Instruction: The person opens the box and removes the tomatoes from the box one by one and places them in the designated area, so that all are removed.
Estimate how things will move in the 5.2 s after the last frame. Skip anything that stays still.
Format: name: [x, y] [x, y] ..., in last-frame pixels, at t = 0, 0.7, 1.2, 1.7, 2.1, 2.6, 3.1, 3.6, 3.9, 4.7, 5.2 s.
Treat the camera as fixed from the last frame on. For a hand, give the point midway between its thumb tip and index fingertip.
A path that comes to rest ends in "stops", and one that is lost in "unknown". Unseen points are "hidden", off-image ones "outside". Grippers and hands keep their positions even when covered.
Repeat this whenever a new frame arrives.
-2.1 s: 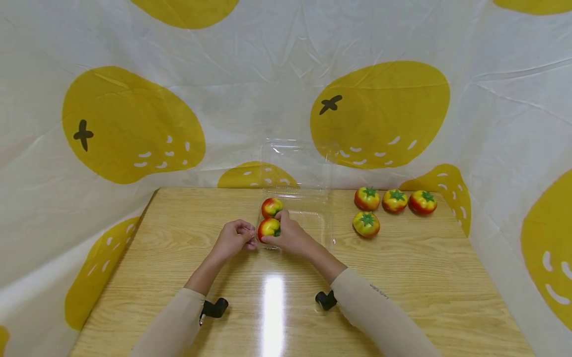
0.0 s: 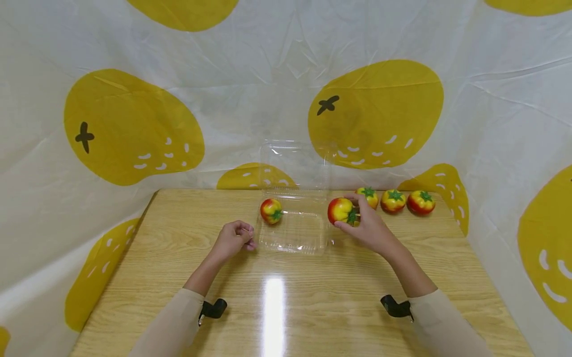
red and yellow tomato: [342, 212] [384, 210] [398, 218] [399, 222] stops
right hand: [347, 210] [388, 207] [400, 215] [402, 218] [405, 220] [405, 219] [405, 219] [404, 220] [401, 219] [408, 220] [396, 210]

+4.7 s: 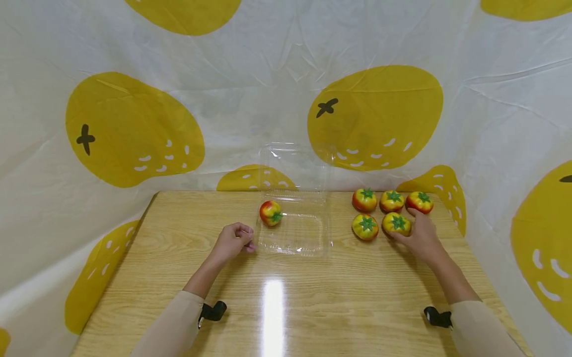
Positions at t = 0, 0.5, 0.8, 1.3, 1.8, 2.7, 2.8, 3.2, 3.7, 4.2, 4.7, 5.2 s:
red and yellow tomato: [271, 213] [271, 213] [271, 213] [271, 213] [271, 213] [269, 213] [268, 213] [267, 219] [269, 217] [277, 212] [297, 203] [334, 199]
right hand: [407, 221] [394, 211] [366, 205] [317, 201] [289, 206] [269, 214] [268, 216] [267, 221] [269, 218] [277, 213] [296, 203] [334, 196]

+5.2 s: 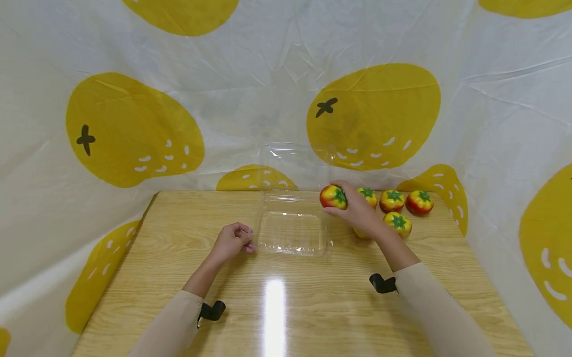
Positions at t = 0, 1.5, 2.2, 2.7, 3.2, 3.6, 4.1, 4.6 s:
red and yellow tomato: [333, 198] [433, 220] [430, 225] [429, 226] [429, 227] [428, 228] [429, 229] [425, 226]
right hand: [334, 195] [440, 216] [438, 223] [436, 223] [437, 224] [436, 225] [440, 227] [449, 222]

